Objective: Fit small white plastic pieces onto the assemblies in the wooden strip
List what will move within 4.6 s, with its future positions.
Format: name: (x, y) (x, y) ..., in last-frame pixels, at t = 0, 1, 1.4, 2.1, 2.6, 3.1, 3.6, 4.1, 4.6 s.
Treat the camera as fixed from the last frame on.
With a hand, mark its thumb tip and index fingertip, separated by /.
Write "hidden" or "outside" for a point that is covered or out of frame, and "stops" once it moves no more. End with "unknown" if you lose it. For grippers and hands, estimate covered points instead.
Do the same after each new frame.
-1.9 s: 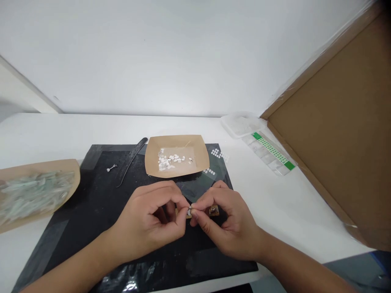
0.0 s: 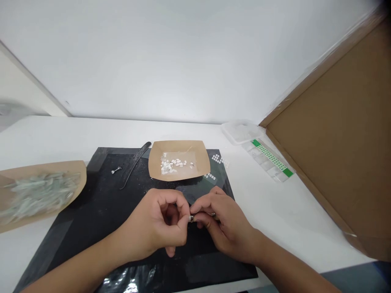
small metal assembly with white cap: (192, 218) (192, 207) (189, 205) (195, 196) (192, 208) (180, 214) stops
left hand: (189, 228)/(186, 225) (158, 172)/(162, 173) (155, 158)/(158, 157) (161, 161)/(158, 165) (180, 215)/(177, 198) (181, 228)/(182, 204) (181, 220)/(182, 206) (180, 219)/(177, 210) (180, 220)/(176, 210)
right hand: (198, 211)/(191, 215) (199, 210)/(196, 209) (195, 208)/(194, 209) (200, 201)/(200, 201) (196, 211)/(196, 213) (185, 216)/(184, 215) (185, 216)/(184, 216) (185, 214)/(186, 216) (190, 215)/(193, 213)

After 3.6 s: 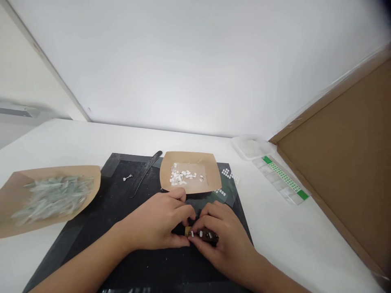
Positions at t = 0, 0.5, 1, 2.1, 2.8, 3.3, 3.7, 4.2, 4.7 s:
small metal assembly with white cap: (200, 234) (200, 234) (201, 233) (209, 229) hidden hidden hidden (207, 231) (207, 225)
left hand: (191, 239)/(192, 223) (191, 238)/(188, 227) (190, 239)/(187, 227) (195, 235)/(207, 224) (199, 237)/(208, 237) (200, 239)/(206, 240) (193, 238)/(200, 238) (200, 233)/(207, 229) (201, 225)/(211, 226)
right hand: (195, 234)/(195, 235) (195, 232)/(196, 235) (200, 234)/(204, 232) (210, 226)/(208, 229) (208, 229)/(204, 239) (210, 233)/(207, 244) (207, 241)/(201, 245) (213, 226)/(207, 236) (211, 225)/(207, 235)

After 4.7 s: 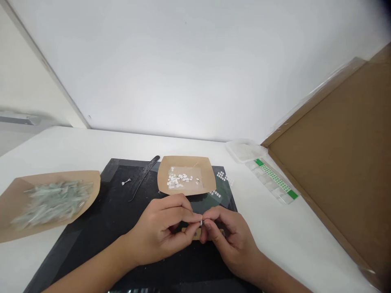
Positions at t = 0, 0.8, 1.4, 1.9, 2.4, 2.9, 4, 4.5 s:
left hand: (195, 222)/(204, 223) (192, 221)/(200, 223) (194, 221)/(194, 230) (193, 222)/(197, 226) (194, 220)/(198, 224) (193, 220)/(198, 223) (193, 224)/(191, 227) (196, 224)/(198, 223)
right hand: (205, 222)/(202, 232) (202, 223)/(199, 231) (201, 224)/(198, 231) (202, 223)/(198, 230) (202, 223)/(198, 224) (201, 222)/(196, 225) (199, 222)/(195, 230) (202, 220)/(198, 227)

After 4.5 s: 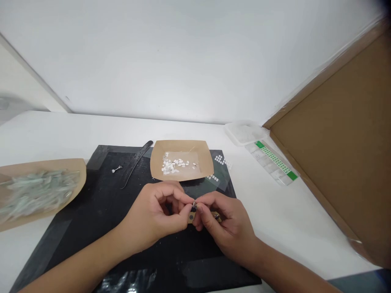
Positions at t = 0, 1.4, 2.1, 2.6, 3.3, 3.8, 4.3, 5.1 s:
small metal assembly with white cap: (194, 207) (196, 222) (197, 217) (196, 215) (195, 212) (195, 212) (195, 216) (198, 211)
left hand: (191, 210)/(193, 209) (187, 222)/(194, 223) (189, 218)/(196, 220) (188, 215)/(194, 219) (188, 212)/(193, 214) (188, 212)/(192, 218) (189, 214)/(192, 224) (198, 216)/(195, 215)
right hand: (198, 206)/(194, 213) (200, 228)/(196, 224) (201, 217)/(201, 221) (199, 219)/(200, 221) (196, 221)/(201, 219) (194, 218)/(201, 220) (194, 218)/(202, 221) (200, 215)/(206, 217)

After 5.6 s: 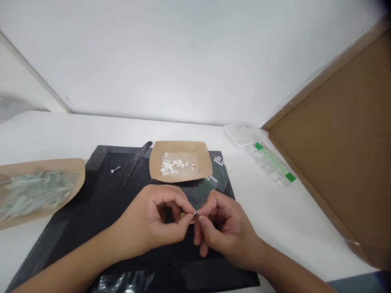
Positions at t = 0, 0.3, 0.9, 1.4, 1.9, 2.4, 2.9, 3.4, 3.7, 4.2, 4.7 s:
left hand: (190, 219)/(193, 219) (189, 219)/(193, 222) (189, 218)/(194, 223) (186, 218)/(188, 225) (190, 224)/(190, 228) (193, 226)/(189, 226) (193, 223)/(193, 220) (194, 216)/(195, 222) (194, 219)/(193, 231) (191, 219)/(195, 225) (185, 220)/(189, 226)
right hand: (195, 217)/(203, 219) (194, 221)/(202, 221) (194, 222)/(202, 220) (193, 224)/(201, 222) (194, 221)/(202, 223) (196, 218)/(199, 220) (197, 213)/(199, 217) (197, 215)/(199, 219) (198, 212)/(198, 219) (199, 210)/(196, 214) (196, 216)/(195, 221)

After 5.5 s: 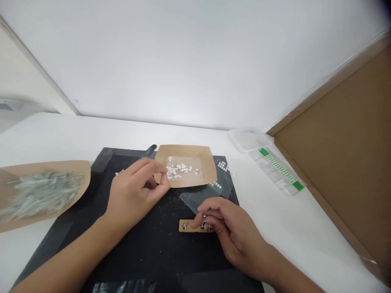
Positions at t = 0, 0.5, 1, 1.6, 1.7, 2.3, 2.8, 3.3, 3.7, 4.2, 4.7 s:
small metal assembly with white cap: (204, 216) (209, 199) (199, 229) (193, 229) (191, 228) (194, 226) (193, 224) (193, 224) (193, 224) (193, 224) hidden
small metal assembly with white cap: (203, 225) (203, 225) (203, 225) (203, 225) (203, 225) (203, 225) (203, 225) (206, 221) (221, 210) (223, 203) (205, 228)
left hand: (162, 175)/(165, 176) (170, 182)/(175, 178) (190, 242)/(189, 222) (189, 229)/(189, 222) (189, 230)/(188, 223) (188, 230)/(188, 222) (188, 229)/(188, 221) (185, 228)/(191, 217) (185, 229)/(188, 218) (189, 218)/(188, 204) (198, 227)/(207, 230)
right hand: (209, 214)/(199, 213) (213, 201)/(208, 200) (202, 226)/(201, 227) (195, 227)/(196, 228) (194, 227)/(195, 227) (198, 228)/(196, 228) (201, 231)/(205, 225) (202, 222)/(207, 228) (218, 211)/(220, 210) (216, 201)/(212, 206) (197, 236)/(203, 244)

